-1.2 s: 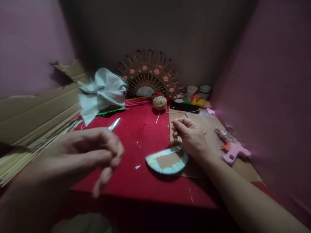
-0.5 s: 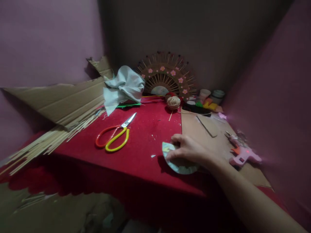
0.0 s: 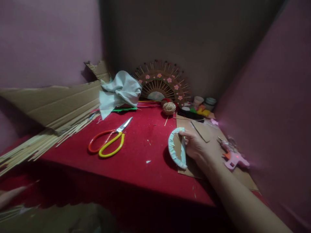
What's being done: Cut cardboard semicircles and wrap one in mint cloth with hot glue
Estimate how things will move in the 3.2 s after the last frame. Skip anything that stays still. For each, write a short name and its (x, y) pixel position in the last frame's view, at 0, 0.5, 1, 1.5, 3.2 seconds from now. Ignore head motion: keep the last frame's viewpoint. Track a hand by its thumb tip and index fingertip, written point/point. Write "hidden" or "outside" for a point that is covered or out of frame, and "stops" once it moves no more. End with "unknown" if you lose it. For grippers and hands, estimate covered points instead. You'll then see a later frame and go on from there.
cloth-wrapped cardboard semicircle: (178, 148) (176, 144) (165, 112) (181, 126) (181, 126)
crumpled mint cloth: (120, 92) (120, 92) (120, 92) (120, 92) (119, 85)
plain cardboard semicircle: (201, 131) (201, 131) (201, 131) (201, 131) (204, 114)
right hand: (178, 133)/(181, 132) (183, 128)/(184, 128) (178, 134)/(177, 131) (172, 134)/(176, 139) (201, 111)/(202, 111)

